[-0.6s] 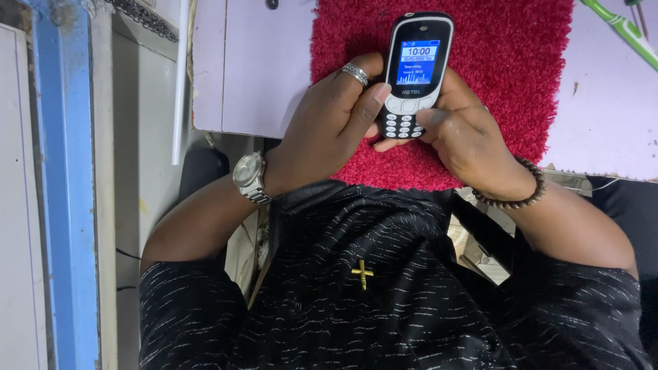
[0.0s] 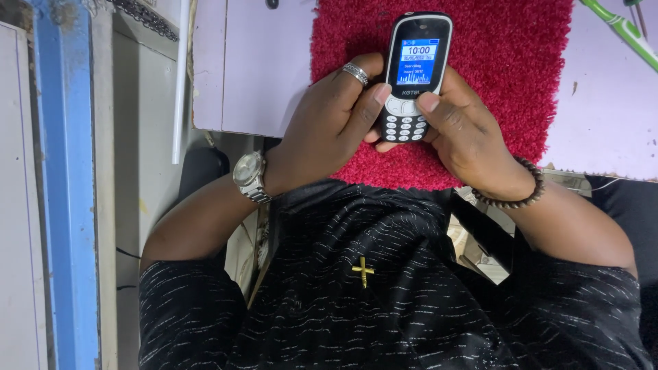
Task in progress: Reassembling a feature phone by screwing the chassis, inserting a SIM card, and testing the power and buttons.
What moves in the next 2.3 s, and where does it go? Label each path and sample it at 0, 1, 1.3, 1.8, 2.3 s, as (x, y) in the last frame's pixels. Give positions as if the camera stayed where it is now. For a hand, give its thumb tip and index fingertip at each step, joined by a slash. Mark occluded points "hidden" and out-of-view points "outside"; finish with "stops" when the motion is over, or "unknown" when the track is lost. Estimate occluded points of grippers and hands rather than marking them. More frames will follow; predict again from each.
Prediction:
right hand: (423, 99)/(394, 69) (419, 121)/(396, 72) (413, 124)/(392, 75) (415, 124)/(395, 82) (414, 114)/(395, 74)

